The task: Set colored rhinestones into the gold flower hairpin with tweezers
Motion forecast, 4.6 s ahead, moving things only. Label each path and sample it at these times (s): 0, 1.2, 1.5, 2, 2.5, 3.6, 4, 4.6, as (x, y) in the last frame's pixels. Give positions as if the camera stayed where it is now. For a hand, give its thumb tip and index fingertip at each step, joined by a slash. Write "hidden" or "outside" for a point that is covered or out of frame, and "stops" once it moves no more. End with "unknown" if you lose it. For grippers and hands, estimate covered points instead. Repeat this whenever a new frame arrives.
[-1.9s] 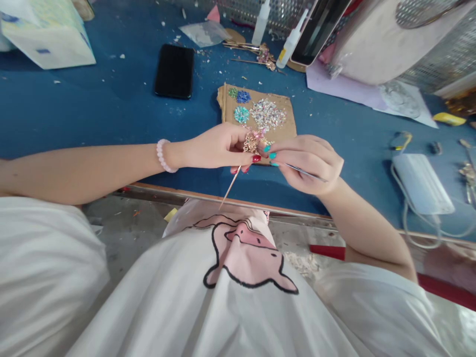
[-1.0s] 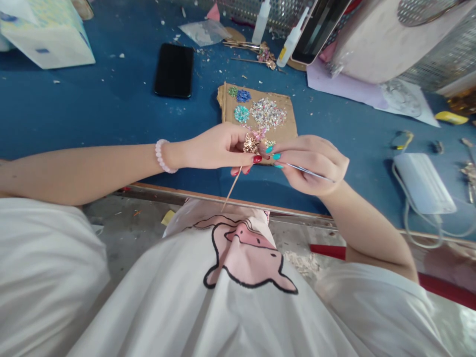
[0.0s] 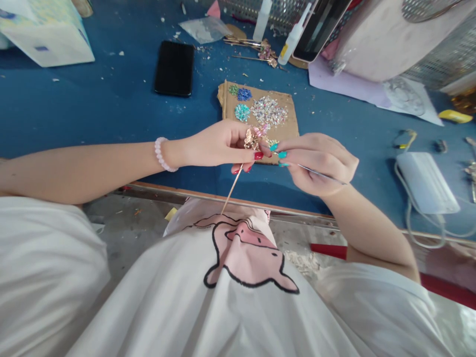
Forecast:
gold flower hairpin: (246, 157) (247, 156) (247, 156) (250, 141) (244, 145) (247, 148) stops
metal tweezers: (306, 169) (294, 172) (298, 172) (319, 137) (318, 137) (307, 145) (321, 138) (316, 146)
left hand: (265, 165)/(258, 163) (264, 164)/(255, 162) (260, 163)/(256, 163) (269, 144)/(254, 145) (260, 149)/(249, 153) (274, 151)/(246, 160) (274, 156)/(262, 161) (278, 156)/(256, 161)
right hand: (284, 162)/(277, 161) (284, 164)/(268, 161) (282, 163)/(273, 164) (288, 138)/(276, 135) (297, 134)/(286, 136) (287, 139)/(272, 146) (294, 139)/(282, 142) (289, 149)/(277, 147)

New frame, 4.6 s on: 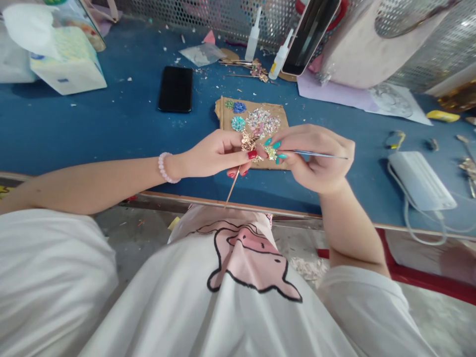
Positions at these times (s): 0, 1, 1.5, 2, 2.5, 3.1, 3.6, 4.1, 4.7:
metal tweezers: (301, 152) (299, 161) (295, 161) (293, 161) (300, 159) (297, 160) stops
left hand: (270, 162)/(252, 168) (265, 156)/(240, 168) stops

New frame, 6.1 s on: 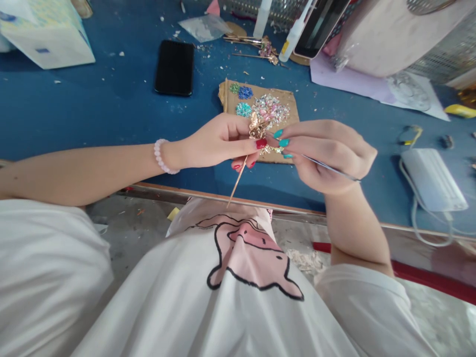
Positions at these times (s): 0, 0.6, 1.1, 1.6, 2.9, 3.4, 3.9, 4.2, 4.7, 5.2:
metal tweezers: (310, 159) (318, 157) (314, 157) (311, 158) (320, 152) (320, 152) (325, 150) (326, 150) (336, 143) (336, 143)
left hand: (284, 146)/(248, 161) (286, 150)/(248, 162) (285, 147)/(249, 161) (281, 147)/(249, 159) (285, 147)/(252, 161) (281, 148)/(252, 163) (278, 149)/(263, 163) (280, 148)/(252, 166) (280, 153)/(273, 166) (283, 152)/(262, 168)
right hand: (290, 152)/(275, 151) (293, 147)/(280, 153) (292, 149)/(278, 152) (293, 150)/(273, 148) (293, 149)/(275, 145) (294, 148)/(282, 146) (296, 147)/(283, 142) (293, 151)/(282, 143) (306, 152)/(301, 136) (302, 150)/(290, 139)

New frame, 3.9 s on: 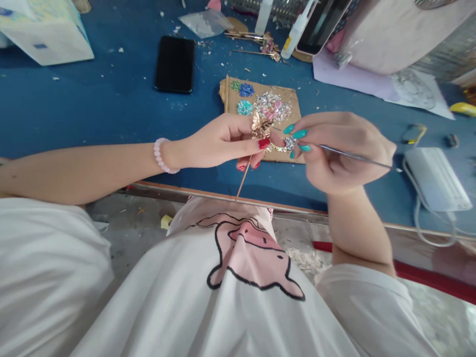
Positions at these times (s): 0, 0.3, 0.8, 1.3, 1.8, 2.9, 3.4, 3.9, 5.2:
metal tweezers: (329, 149) (330, 149) (341, 141) (341, 141) (340, 141) (338, 143) (334, 147) (332, 150) (337, 151)
left hand: (281, 147)/(265, 161) (282, 147)/(254, 165) (283, 151)/(274, 165) (286, 151)/(264, 167) (286, 150)/(264, 166) (283, 147)/(271, 161) (283, 148)/(271, 162) (282, 148)/(266, 166) (280, 153)/(274, 166)
right hand: (299, 145)/(286, 140) (296, 149)/(284, 142) (309, 150)/(305, 134) (305, 149)/(293, 137) (306, 146)/(304, 135) (305, 145)/(297, 138) (300, 148)/(289, 142) (301, 150)/(295, 143) (302, 155)/(294, 146)

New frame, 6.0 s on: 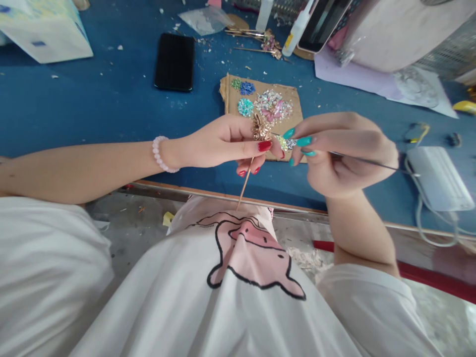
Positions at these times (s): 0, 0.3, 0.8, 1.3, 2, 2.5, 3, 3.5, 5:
gold flower hairpin: (257, 147) (257, 147) (256, 147) (256, 148) (256, 148) (256, 144) (252, 132) (248, 132) (255, 142)
metal tweezers: (336, 154) (336, 154) (339, 151) (338, 153) (338, 154) (341, 151) (324, 143) (339, 129) (327, 165)
left hand: (285, 148)/(269, 166) (286, 152)/(268, 166) (282, 150)/(272, 166) (279, 154)/(280, 162) (280, 153)/(278, 163) (284, 148)/(259, 162) (277, 138)/(251, 151) (267, 138)/(271, 137) (282, 146)/(252, 161)
right hand: (302, 152)/(293, 148) (301, 153)/(292, 148) (303, 155)/(293, 145) (302, 155)/(292, 148) (303, 151)/(291, 153) (304, 151)/(294, 150) (299, 141)/(283, 144) (300, 136)/(293, 119) (296, 155)/(283, 152)

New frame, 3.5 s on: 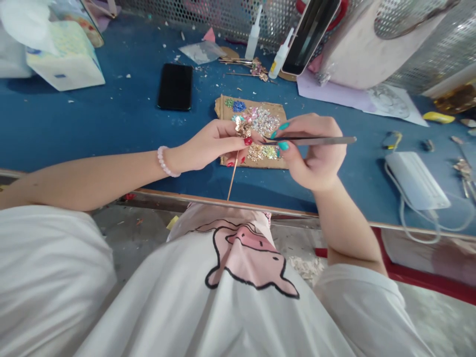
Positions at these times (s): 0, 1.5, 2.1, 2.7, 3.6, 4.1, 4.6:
gold flower hairpin: (239, 144) (244, 152) (244, 154) (244, 154) (244, 152) (244, 155) (243, 156)
metal tweezers: (309, 141) (302, 169) (295, 175) (293, 172) (293, 179) (297, 173) (296, 169)
left hand: (255, 149)/(259, 148) (264, 155)/(243, 168) (262, 155)/(247, 172) (264, 155)/(247, 174) (262, 152)/(260, 163) (266, 160)/(247, 173) (267, 165)/(244, 176)
right hand: (280, 147)/(274, 134) (278, 162)/(266, 160) (278, 168)/(268, 165) (276, 166)/(266, 164) (275, 168)/(263, 168) (274, 165)/(266, 163) (276, 160)/(267, 160)

